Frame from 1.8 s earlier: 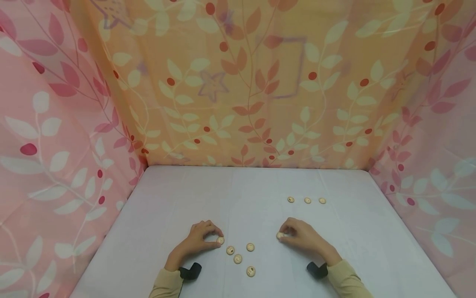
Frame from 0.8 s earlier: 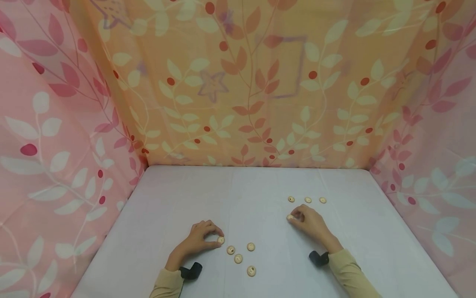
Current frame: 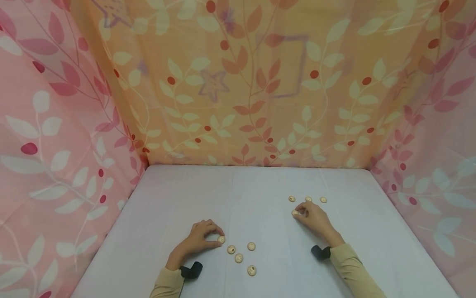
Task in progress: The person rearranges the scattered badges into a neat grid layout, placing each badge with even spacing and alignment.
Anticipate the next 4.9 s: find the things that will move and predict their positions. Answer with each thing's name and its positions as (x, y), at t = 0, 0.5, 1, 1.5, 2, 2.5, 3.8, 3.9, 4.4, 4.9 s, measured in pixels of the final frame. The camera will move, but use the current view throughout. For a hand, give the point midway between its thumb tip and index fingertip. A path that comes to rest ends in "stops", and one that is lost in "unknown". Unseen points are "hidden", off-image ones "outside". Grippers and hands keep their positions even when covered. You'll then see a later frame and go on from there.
right hand: (295, 214) (295, 215) (296, 214) (293, 216) (285, 221) (273, 228) (250, 249) (250, 249) (251, 249) (255, 249)

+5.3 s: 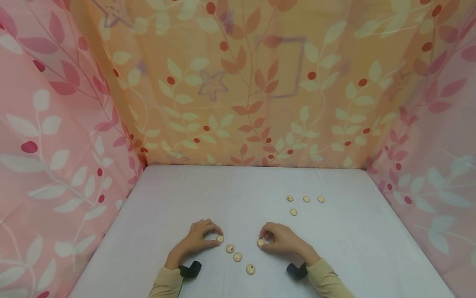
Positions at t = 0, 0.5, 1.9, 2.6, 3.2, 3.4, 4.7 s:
round cream badge: (261, 243) (270, 236) (296, 219) (306, 212) (309, 211) (310, 212) hidden
right hand: (260, 245) (270, 239) (297, 221) (307, 215) (311, 212) (311, 213) (287, 219)

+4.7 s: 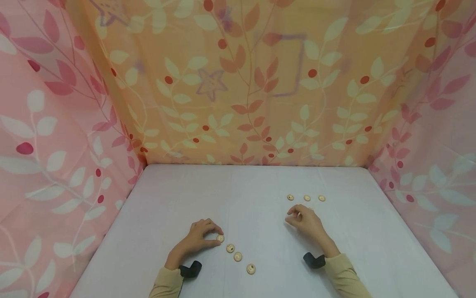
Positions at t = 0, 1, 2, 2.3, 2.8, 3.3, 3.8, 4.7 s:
round cream badge with dark mark: (251, 269) (251, 269) (251, 269) (251, 269) (250, 268) (251, 268) (255, 265) (269, 253)
right hand: (288, 218) (262, 236) (251, 255) (250, 261) (247, 272) (248, 274) (252, 269) (267, 256)

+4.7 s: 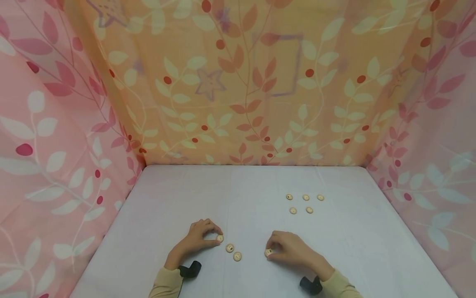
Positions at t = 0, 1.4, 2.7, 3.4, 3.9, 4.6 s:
round cream badge with dark mark: (269, 252) (293, 233) (315, 220) (322, 213) stops
right hand: (266, 256) (293, 236) (316, 222) (323, 215) (325, 212) (321, 212)

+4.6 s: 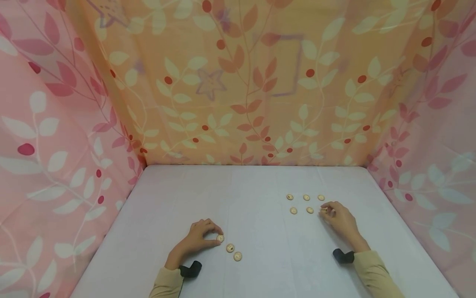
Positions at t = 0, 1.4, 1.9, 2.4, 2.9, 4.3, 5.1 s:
round cream badge: (238, 257) (238, 257) (238, 257) (238, 257) (238, 257) (249, 250) (267, 240)
right hand: (322, 212) (276, 228) (262, 235) (246, 247) (237, 255) (246, 252) (265, 242)

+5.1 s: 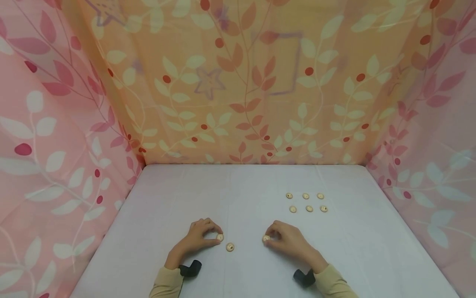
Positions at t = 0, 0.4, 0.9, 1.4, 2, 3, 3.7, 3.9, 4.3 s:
round cream badge: (266, 239) (275, 235) (285, 232) (293, 228) (297, 224) stops
right hand: (265, 241) (274, 236) (285, 233) (293, 229) (297, 226) (292, 225) (273, 228) (266, 230) (255, 234)

